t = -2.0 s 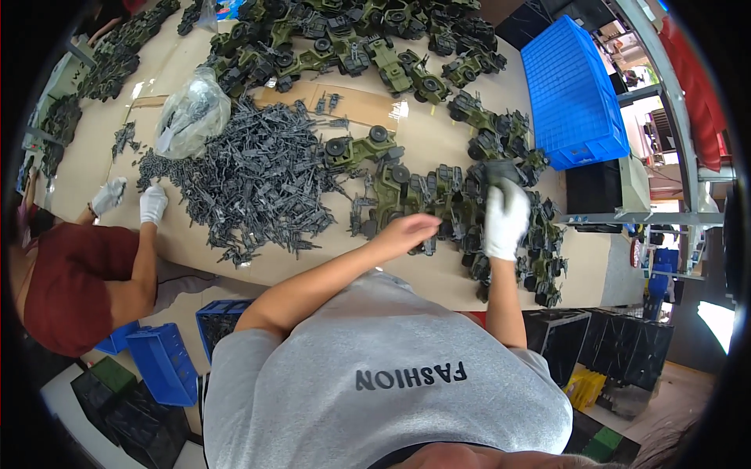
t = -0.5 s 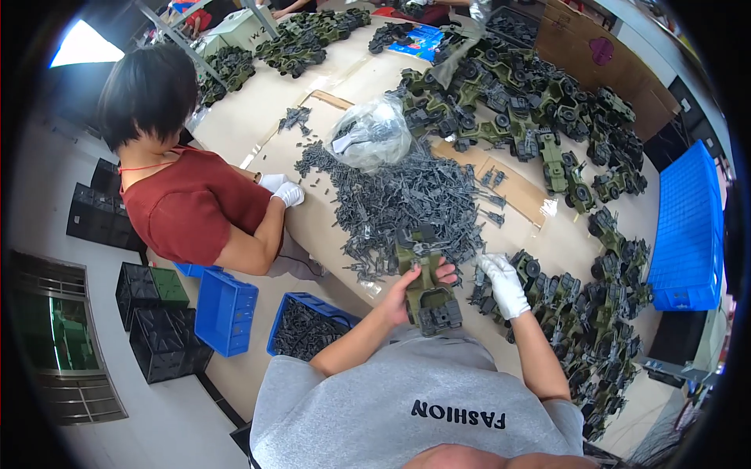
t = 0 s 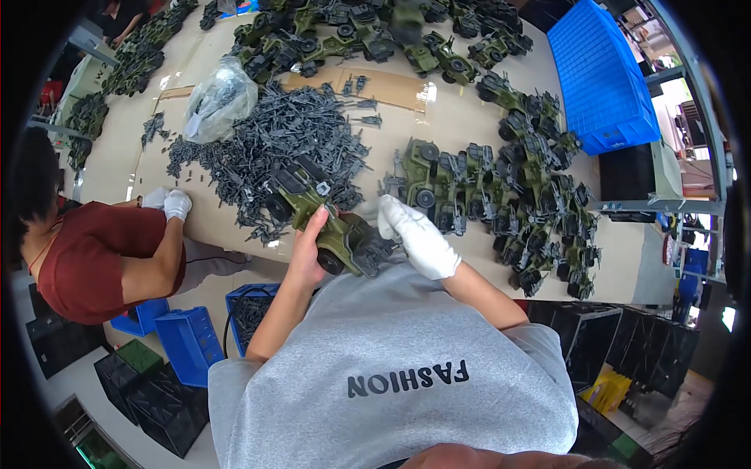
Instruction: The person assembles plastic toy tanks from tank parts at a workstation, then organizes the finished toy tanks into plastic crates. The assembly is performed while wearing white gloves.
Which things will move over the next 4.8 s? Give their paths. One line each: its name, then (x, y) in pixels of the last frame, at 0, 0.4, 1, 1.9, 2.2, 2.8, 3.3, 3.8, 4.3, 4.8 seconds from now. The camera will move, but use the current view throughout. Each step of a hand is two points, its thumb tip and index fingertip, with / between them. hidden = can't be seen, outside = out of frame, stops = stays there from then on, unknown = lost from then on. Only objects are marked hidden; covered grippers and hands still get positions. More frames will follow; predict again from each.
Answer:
green toy military vehicle: (329, 220) (331, 235) (340, 235) (345, 234) (352, 235) (516, 147) hidden hidden hidden hidden
green toy military vehicle: hidden hidden hidden hidden hidden hidden (449, 43) (346, 179) (313, 248) (308, 238)
gray plastic toy gun part: (385, 205) (391, 221) (402, 248) (385, 245) hidden hidden hidden hidden hidden hidden
left hand: (319, 209)/(328, 197) (331, 217)/(337, 212) (346, 221)/(347, 216) (354, 230)/(353, 217) (362, 233)/(361, 220) (456, 214)/(460, 208) (286, 203)/(292, 198) (345, 179)/(354, 179) (292, 241)/(311, 226) (278, 227)/(313, 202)
right hand: (388, 197)/(382, 228) (384, 236)/(370, 233) (404, 202)/(366, 220) (392, 223)/(370, 229) (393, 231)/(382, 229) (509, 138)/(519, 130) (442, 36)/(474, 39) (390, 215)/(368, 193) (357, 157)/(347, 139) (356, 168)/(346, 143)

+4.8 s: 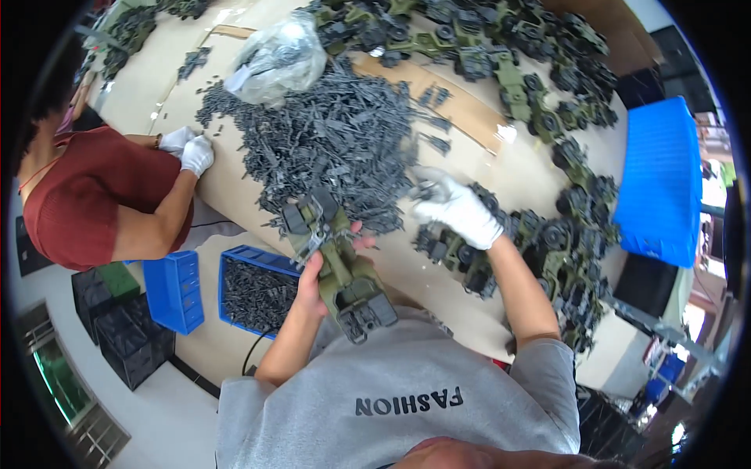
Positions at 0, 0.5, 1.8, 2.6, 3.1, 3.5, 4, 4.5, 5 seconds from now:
green toy military vehicle: (340, 270) (363, 284) (350, 286) (359, 296) (376, 292) (371, 303) (360, 297) (370, 304) (387, 304)
gray plastic toy gun part: (422, 191) (428, 239) hidden (443, 287) (462, 311) (450, 323) (436, 338) (411, 328) (436, 329)
left hand: (312, 251)/(357, 226) (339, 249)/(396, 228) (330, 257)/(363, 260) (335, 264)/(365, 270) (356, 263)/(390, 267) (355, 269)/(373, 253) (356, 274)/(376, 279) (372, 281)/(385, 272) (395, 307)/(399, 282)
right hand: (419, 210)/(414, 172) (429, 266)/(437, 211) (475, 238)/(450, 229) (470, 258)/(450, 272) (489, 276)/(468, 303) (460, 298)/(458, 256) (451, 305)/(408, 302) (438, 320)/(409, 306) (461, 295)/(417, 286)

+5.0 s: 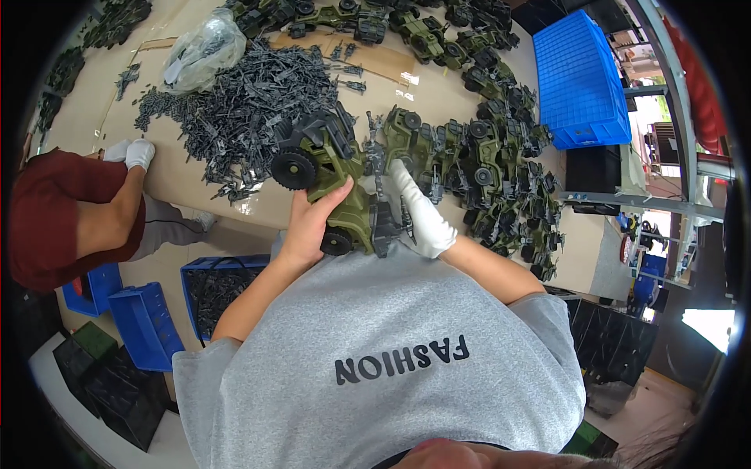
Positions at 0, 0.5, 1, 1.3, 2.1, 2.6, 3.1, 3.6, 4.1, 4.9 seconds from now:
green toy military vehicle: (338, 188) (337, 189) (445, 157) (465, 163) (499, 143) stops
green toy military vehicle: (417, 35) (417, 35) (417, 35) (417, 35) (417, 35) (426, 30) (338, 128) (273, 138) (322, 128) (346, 141)
gray plastic toy gun part: hidden hidden hidden hidden (359, 80) (359, 80) (359, 80) (354, 71) (420, 135) (414, 158)
left hand: (345, 182)/(344, 169) (347, 197)/(341, 177) (452, 143)/(449, 149) (454, 161)/(446, 147) (634, 199)/(655, 180) (301, 112)/(305, 115) (313, 106)/(346, 94) (248, 126)/(264, 118) (312, 112)/(323, 110) (338, 126)/(345, 118)
right hand: (402, 160)/(363, 178) (393, 183)/(376, 173) (487, 174)/(464, 169) (501, 187)/(490, 177) (457, 71)/(458, 68) (428, 43)/(442, 36) (379, 109)/(359, 138) (355, 85)/(356, 82) (413, 122)/(391, 113) (433, 143)/(398, 138)

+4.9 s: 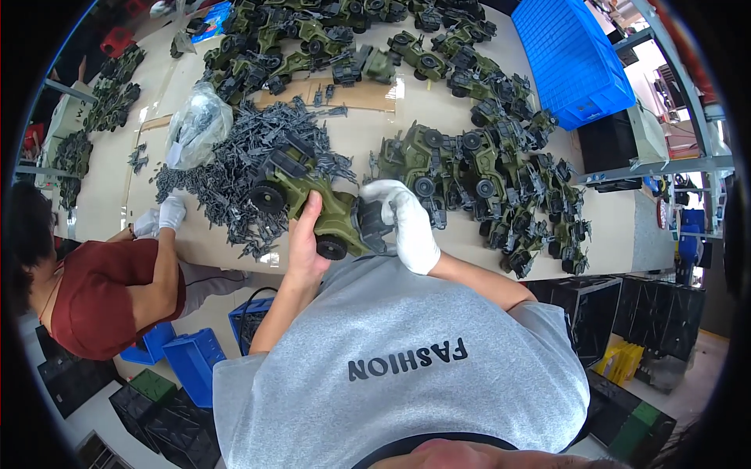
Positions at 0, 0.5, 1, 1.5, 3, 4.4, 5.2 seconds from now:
green toy military vehicle: (323, 205) (348, 215) (355, 221) (578, 184) hidden (565, 189) (565, 189)
green toy military vehicle: hidden (358, 106) (358, 106) (358, 106) (231, 263) (365, 229) (366, 242)
gray plastic toy gun part: (378, 213) (412, 235) hidden hidden hidden hidden hidden
gray plastic toy gun part: hidden hidden hidden hidden (328, 118) (406, 247) (414, 263)
left hand: (311, 196)/(319, 182) (350, 211)/(348, 195) (365, 220)/(359, 201) (455, 180)/(457, 157) (213, 263)/(226, 236) (347, 220)/(364, 208) (363, 245)/(349, 214)
right hand: (398, 190)/(367, 192) (404, 193)/(383, 192) (406, 212)/(391, 200) (578, 205)/(577, 201) (326, 124)/(333, 123) (419, 240)/(393, 241) (418, 241)/(393, 234)

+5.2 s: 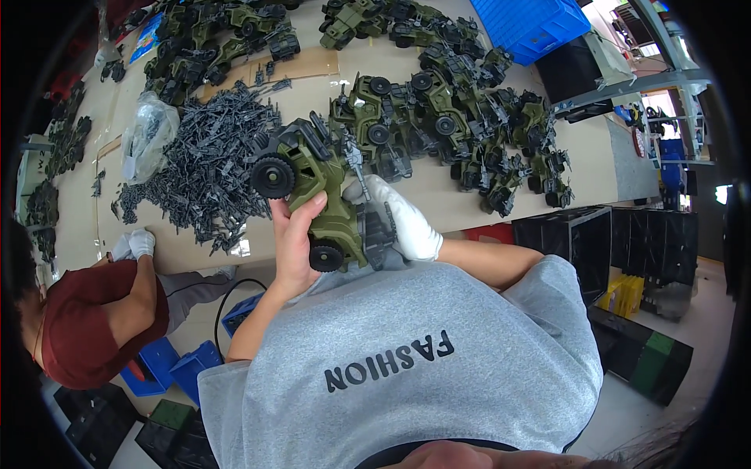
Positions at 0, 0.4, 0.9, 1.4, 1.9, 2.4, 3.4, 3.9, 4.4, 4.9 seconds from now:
green toy military vehicle: (323, 197) (332, 153) (413, 152) (332, 188) (281, 137) (314, 126) (357, 116) (360, 121) (352, 121) (349, 121)
green toy military vehicle: (375, 117) (375, 117) (375, 117) (375, 117) (375, 117) (384, 127) (387, 115) (378, 132) stops
left hand: (316, 197)/(297, 170) (317, 141)/(323, 137) (395, 156)/(386, 135) (294, 183)/(303, 168) (269, 136)/(277, 139) (303, 121)/(317, 122) (370, 117)/(345, 123) (378, 124)/(339, 125) (384, 126)/(347, 123) (383, 124)/(347, 119)
right hand: (380, 185)/(353, 187) (379, 157)/(354, 160) (435, 175)/(420, 149) (398, 219)/(375, 199) (413, 121)/(405, 117) (387, 115)/(381, 111) (394, 127)/(398, 106) (470, 101)/(477, 104) (458, 103)/(464, 106) (436, 113)/(444, 109)

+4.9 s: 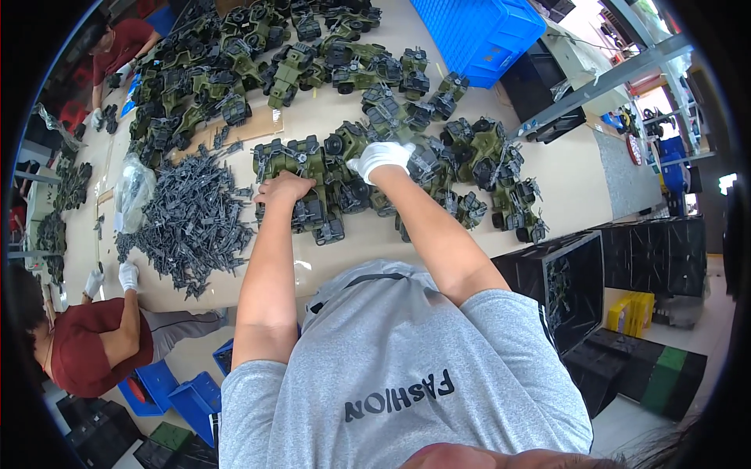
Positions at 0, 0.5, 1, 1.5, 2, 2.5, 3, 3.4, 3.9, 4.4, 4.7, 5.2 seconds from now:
green toy military vehicle: (276, 185) (278, 181) (277, 183) (275, 182) (253, 165) (545, 202) (579, 252) (567, 246) hidden hidden hidden hidden
green toy military vehicle: (312, 188) (316, 188) (317, 192) (315, 188) (277, 185) (546, 230) (579, 274) (566, 266) hidden hidden hidden hidden
pair of green toy military vehicles: (405, 170) (389, 165) (387, 168) (392, 159) (421, 114) (637, 341) (603, 306) (585, 297) (586, 281) hidden hidden hidden
left hand: (311, 183)/(283, 179) (316, 180)/(286, 174) (314, 185)/(286, 179) (314, 187)/(286, 179) (270, 176)/(243, 158) (549, 235)/(548, 194) (582, 277)/(578, 256) (566, 270)/(566, 252) (578, 281)/(578, 271) (493, 196)/(490, 191) (491, 152)/(476, 133) (492, 146)/(478, 141)
right hand: (361, 165)/(375, 157) (358, 145)/(382, 145) (378, 164)/(395, 149) (366, 162)/(392, 143) (387, 138)/(424, 143) (623, 330)/(628, 327) (589, 307)/(591, 308) (569, 305)/(575, 301) (577, 301)/(582, 299) (545, 219)/(542, 220) (529, 210)/(527, 211) (512, 206)/(523, 206)

